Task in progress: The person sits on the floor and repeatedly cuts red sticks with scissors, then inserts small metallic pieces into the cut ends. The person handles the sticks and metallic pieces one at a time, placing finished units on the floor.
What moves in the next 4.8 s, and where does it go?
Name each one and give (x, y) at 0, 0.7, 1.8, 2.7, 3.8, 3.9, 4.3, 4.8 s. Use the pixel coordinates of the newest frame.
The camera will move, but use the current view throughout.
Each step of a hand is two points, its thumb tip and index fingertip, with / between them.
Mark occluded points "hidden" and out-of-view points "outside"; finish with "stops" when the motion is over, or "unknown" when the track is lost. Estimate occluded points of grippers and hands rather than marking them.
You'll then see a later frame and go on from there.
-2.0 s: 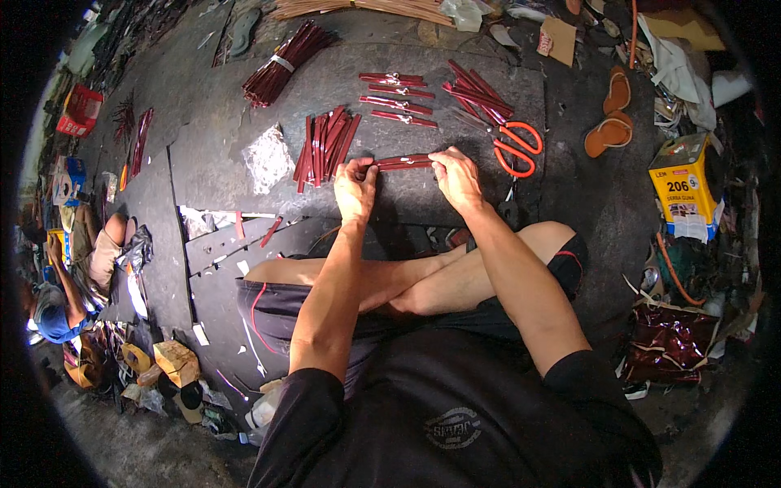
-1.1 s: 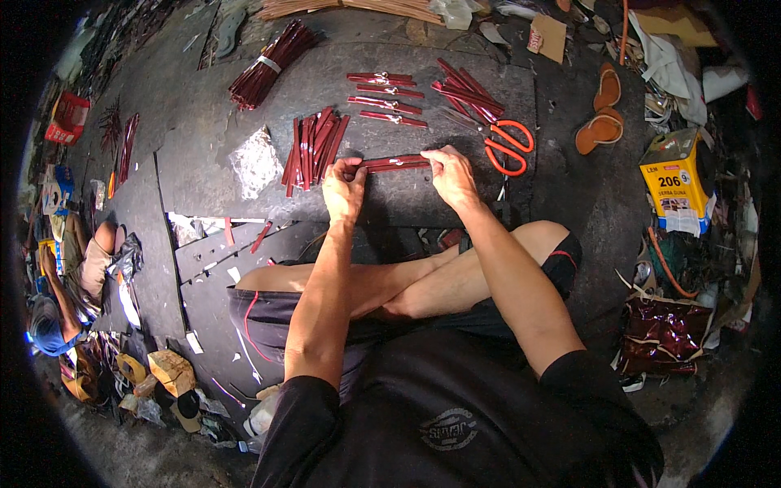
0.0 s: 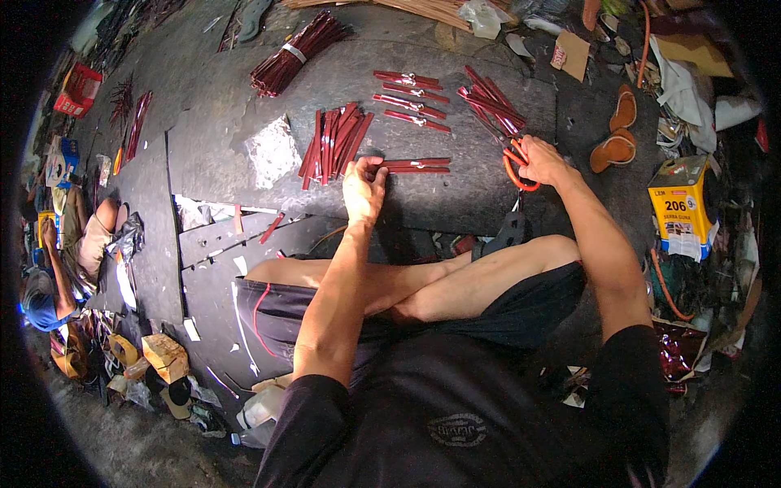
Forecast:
orange-handled scissors: (511, 151) (452, 211) (505, 151) stops
right hand: (524, 173)/(527, 147) (469, 179)/(441, 240) (444, 177)/(443, 172) (446, 167)/(449, 164) (444, 161)/(440, 157) (446, 162)/(441, 157) (448, 161)/(442, 157) (442, 163)/(445, 164)

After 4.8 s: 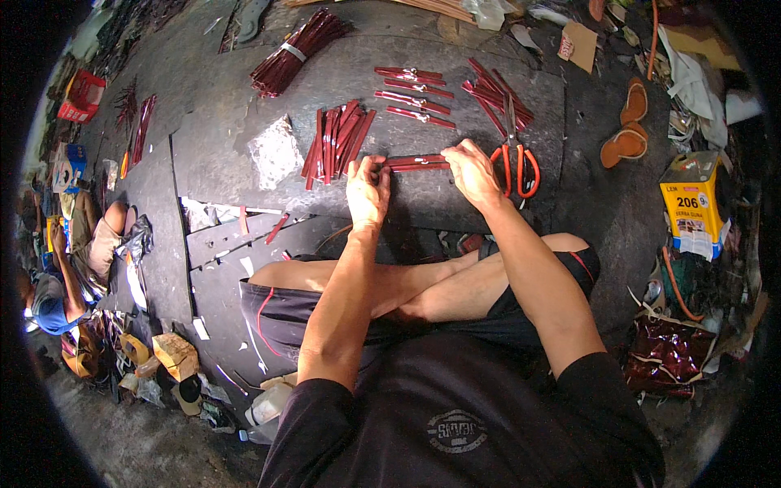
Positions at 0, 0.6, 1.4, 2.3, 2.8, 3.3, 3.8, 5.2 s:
orange-handled scissors: (512, 145) (512, 145) (510, 144) (459, 211) (452, 208) stops
left hand: (385, 172)/(381, 160) (387, 172)/(387, 168) (385, 170)/(384, 169) (387, 168)/(385, 171) (388, 168)/(385, 172) (388, 171)/(387, 171) (391, 172)/(388, 168) (400, 174)/(399, 166)
right hand: (448, 160)/(451, 161) (448, 162)/(446, 157) (500, 172)/(524, 159) (481, 180)/(449, 243) (470, 177)/(445, 239) (468, 178)/(444, 238) (464, 174)/(449, 236) (456, 190)/(443, 235)

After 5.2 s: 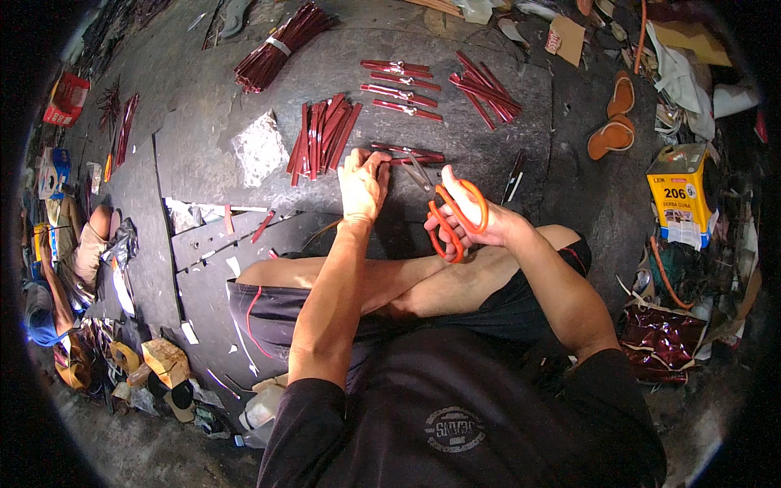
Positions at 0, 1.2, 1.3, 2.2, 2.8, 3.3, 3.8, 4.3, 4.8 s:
orange-handled scissors: (441, 198) (433, 166) (433, 164) (439, 186) (460, 205) (450, 196) (451, 196) (449, 192) (448, 170)
left hand: (387, 167)/(386, 160) (438, 188)/(452, 184) (437, 187)/(451, 184) (393, 164)/(372, 162) (396, 164)/(371, 162) (396, 164)/(371, 163) (397, 164)/(371, 162) (397, 164)/(371, 162) (447, 185)/(464, 192)
right hand: (445, 182)/(433, 229) (425, 119)/(443, 211) (423, 119)/(442, 211) (441, 151)/(443, 220) (479, 170)/(457, 241) (467, 159)/(448, 232) (467, 162)/(446, 230) (464, 150)/(444, 228) (447, 123)/(456, 212)

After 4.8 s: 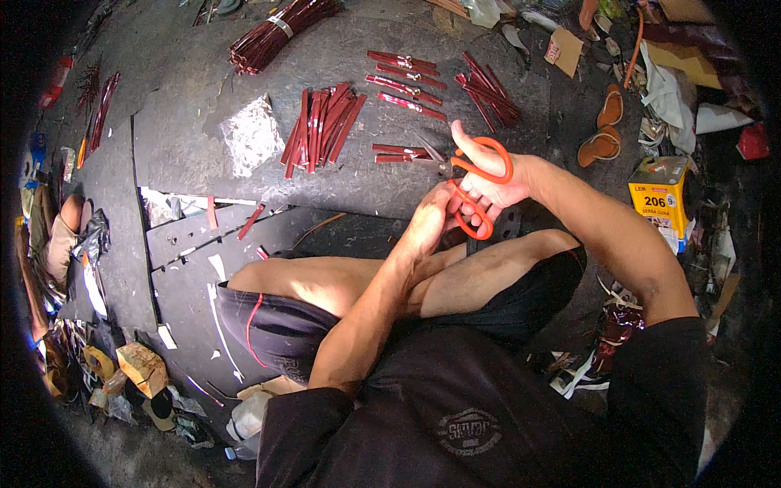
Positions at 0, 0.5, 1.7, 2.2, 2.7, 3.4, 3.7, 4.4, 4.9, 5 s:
orange-handled scissors: (459, 171) (445, 163) (506, 169) (503, 148) stops
flat dark red strip: (408, 157) (410, 161) (322, 124) (322, 221) (326, 194) (325, 181) (320, 179) (373, 205) (428, 290) (431, 295)
small silver metal ornament: hidden hidden hidden hidden hidden hidden hidden (343, 149) (454, 250) (458, 257)
left hand: (451, 185)/(466, 193) (445, 179)/(462, 184) (302, 119)/(302, 121) (301, 209)/(305, 198) (290, 188)/(300, 170) (296, 179)/(303, 163) (293, 176)/(297, 163) (328, 169)/(338, 156) (423, 238)/(439, 234) (427, 245)/(443, 235)
right hand: (461, 123)/(460, 213) (433, 121)/(454, 198) (498, 191)/(514, 173) (427, 143)/(431, 130) (255, 140)/(258, 133) (261, 137)/(261, 130) (265, 127)/(269, 126) (362, 146)/(361, 144) (451, 277)/(452, 229) (457, 280)/(460, 236)

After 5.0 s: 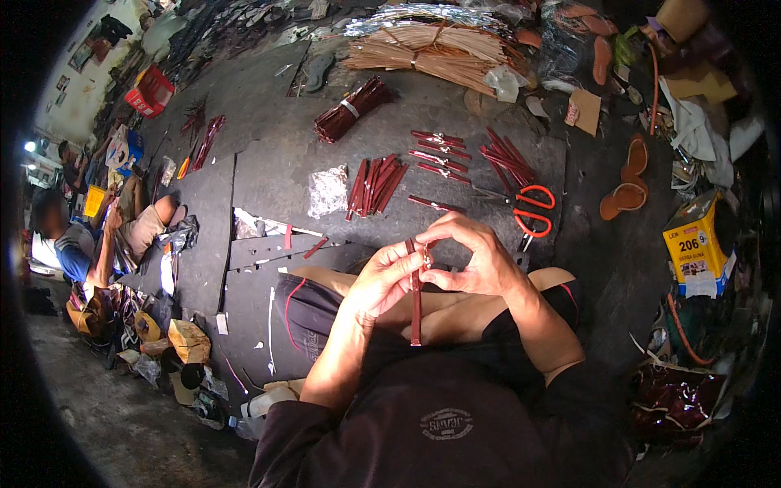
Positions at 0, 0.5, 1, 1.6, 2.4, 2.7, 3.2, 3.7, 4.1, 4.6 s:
flat dark red strip: (416, 293) (412, 285) (427, 276) (428, 236) (418, 227) (420, 228) (425, 226) (414, 229) stops
small silver metal ornament: (427, 256) (429, 250) (435, 220) (446, 203) (423, 234) (425, 234) (430, 233) (419, 233) stops
left hand: (415, 253)/(429, 250) (415, 246)/(425, 251) (419, 244)/(427, 245) (395, 222)/(412, 216) (393, 231)/(401, 213) (403, 237)/(409, 216) (414, 242)/(416, 219) (413, 242)/(408, 218) (413, 238)/(409, 225) (422, 242)/(413, 223)
right hand: (429, 276)/(427, 240) (438, 260)/(438, 240) (447, 246)/(440, 220) (454, 213)/(454, 204) (438, 242)/(434, 235) (439, 241)/(435, 234) (439, 238)/(434, 232) (431, 239)/(428, 229) stops

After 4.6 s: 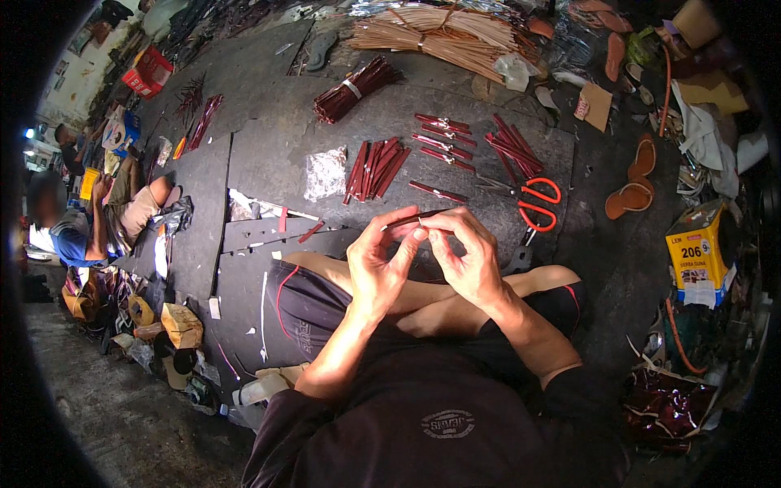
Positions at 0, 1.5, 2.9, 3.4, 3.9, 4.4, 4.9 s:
flat dark red strip: (417, 217) (427, 211) (419, 227) (422, 238) (426, 239) (429, 236) (431, 251)
small silver metal ornament: (420, 223) (424, 226) (421, 230) (423, 245) (424, 244) (430, 240) (431, 251)
left hand: (423, 234)/(414, 213) (417, 233)/(407, 214) (415, 242)/(409, 225) (414, 251)/(411, 237) (412, 243)/(410, 232) (414, 237)/(415, 229) (425, 255)/(419, 245)
right hand: (434, 234)/(431, 221) (431, 234)/(443, 213) (435, 241)/(438, 220) (434, 253)/(437, 234) (434, 250)/(438, 232) (446, 238)/(439, 233) (441, 257)/(445, 242)

